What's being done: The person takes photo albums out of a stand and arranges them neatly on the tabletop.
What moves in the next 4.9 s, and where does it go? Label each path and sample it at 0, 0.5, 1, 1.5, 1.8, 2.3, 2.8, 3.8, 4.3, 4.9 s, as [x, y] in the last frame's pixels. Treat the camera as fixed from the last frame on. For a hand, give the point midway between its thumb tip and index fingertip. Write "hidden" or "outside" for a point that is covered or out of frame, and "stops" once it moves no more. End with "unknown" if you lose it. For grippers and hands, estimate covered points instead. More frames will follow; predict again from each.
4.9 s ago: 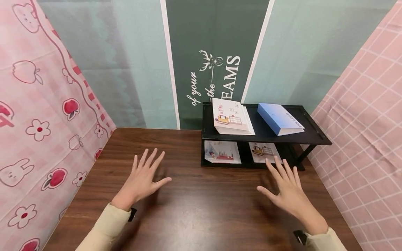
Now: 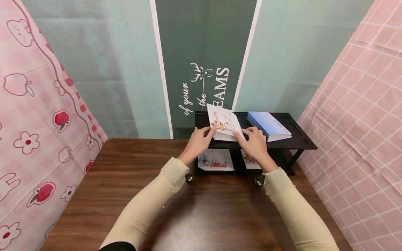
white illustrated photo album: [224, 121] [225, 119] [225, 119] [222, 121] [219, 121] [215, 119] [210, 119] [197, 123] [189, 125] [177, 126]
left hand: [218, 127] [220, 123] [220, 123] [216, 124] [212, 124] [207, 126] [200, 127] [181, 133] [173, 136] [159, 137]
right hand: [243, 131] [244, 131] [244, 131] [243, 130] [243, 130] [239, 132] [233, 131] [218, 135] [210, 138] [199, 139]

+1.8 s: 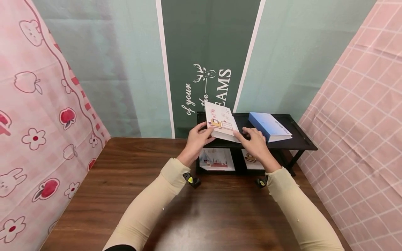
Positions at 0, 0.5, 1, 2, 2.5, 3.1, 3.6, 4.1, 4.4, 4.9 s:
white illustrated photo album: [221, 121] [217, 119] [212, 118] [199, 122] [191, 125] [180, 125] [169, 128] [163, 131] [160, 134] [156, 139]
left hand: [214, 124] [209, 125] [202, 127] [184, 132] [176, 135] [163, 135] [150, 139] [144, 143] [141, 145] [139, 150]
right hand: [244, 130] [240, 132] [235, 131] [220, 135] [212, 138] [201, 139] [189, 142] [183, 145] [179, 148] [175, 153]

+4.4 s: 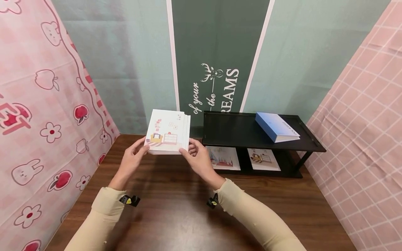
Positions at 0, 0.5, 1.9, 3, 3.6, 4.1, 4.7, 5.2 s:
white illustrated photo album: [167, 131] [164, 137] [160, 146] [154, 150] stops
left hand: [149, 141] [147, 147] [144, 153] [137, 157] stops
right hand: [186, 145] [181, 150] [176, 160] [168, 163] stops

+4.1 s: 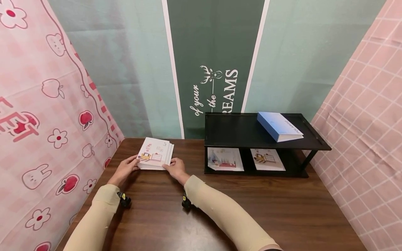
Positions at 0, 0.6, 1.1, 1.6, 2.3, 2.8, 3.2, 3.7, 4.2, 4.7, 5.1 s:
left hand: [140, 158] [139, 159] [140, 161] [140, 161] [140, 161] [136, 158] [139, 155] [151, 153] [167, 156] [178, 157] [186, 156]
right hand: [169, 165] [168, 166] [168, 166] [169, 166] [170, 168] [170, 170] [173, 169] [179, 168] [187, 168] [196, 167] [205, 165]

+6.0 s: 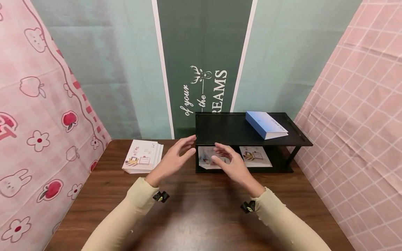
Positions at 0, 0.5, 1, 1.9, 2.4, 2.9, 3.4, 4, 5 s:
left hand: [199, 144] [210, 139] [219, 135] [234, 132] [246, 131] [256, 132] [259, 131] [262, 130] [263, 130]
right hand: [218, 152] [228, 146] [237, 142] [253, 132] [266, 127] [279, 123] [286, 122] [289, 123] [288, 127]

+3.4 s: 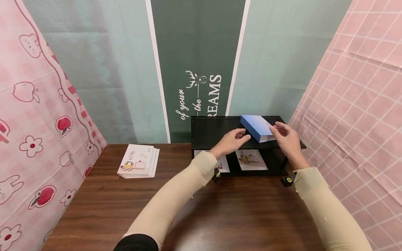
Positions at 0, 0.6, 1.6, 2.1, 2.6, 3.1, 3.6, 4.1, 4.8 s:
blue photo album: [260, 128] [260, 128] [260, 128] [259, 128] [258, 128] [257, 126] [256, 124] [255, 123] [254, 120]
left hand: [253, 134] [256, 133] [258, 132] [258, 132] [257, 132] [257, 130] [256, 127] [254, 126] [251, 124]
right hand: [279, 125] [283, 125] [282, 129] [279, 131] [277, 131] [276, 131] [276, 130] [274, 129] [271, 127]

